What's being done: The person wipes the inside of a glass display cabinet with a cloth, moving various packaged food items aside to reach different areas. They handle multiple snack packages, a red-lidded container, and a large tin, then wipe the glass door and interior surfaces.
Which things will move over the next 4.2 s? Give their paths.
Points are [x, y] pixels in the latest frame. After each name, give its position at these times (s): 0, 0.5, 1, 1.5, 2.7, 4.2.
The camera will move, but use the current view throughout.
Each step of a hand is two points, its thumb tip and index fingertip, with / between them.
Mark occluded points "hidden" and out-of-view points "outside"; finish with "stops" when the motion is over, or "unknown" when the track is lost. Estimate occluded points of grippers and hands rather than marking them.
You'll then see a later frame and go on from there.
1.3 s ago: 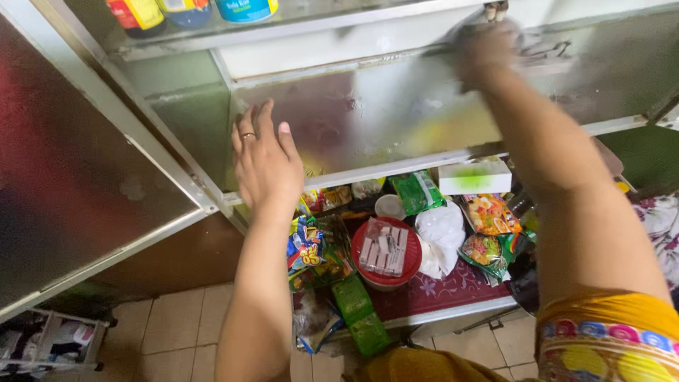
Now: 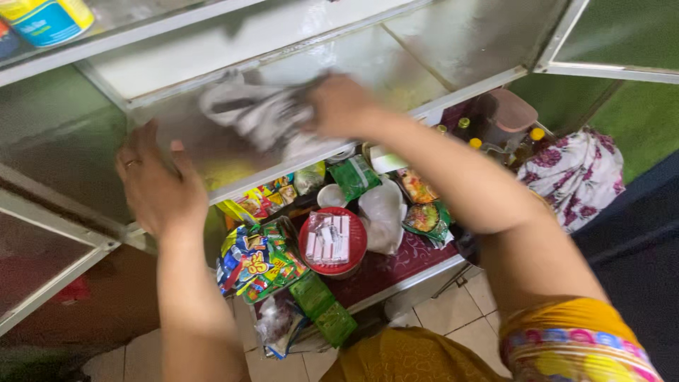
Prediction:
grey cleaning cloth: [265, 112] [402, 70] outside [320, 80] [322, 98] [582, 148]
left hand: [178, 143]/[152, 120] [273, 103]/[251, 77] [309, 93]/[286, 73] [308, 93]/[284, 71] [282, 118]/[248, 74] [435, 153]/[442, 131]
right hand: [299, 128]/[297, 98] [323, 103]/[309, 85] [431, 27]/[440, 7] [323, 99]/[316, 78] [329, 87]/[331, 44] [616, 140]/[637, 111]

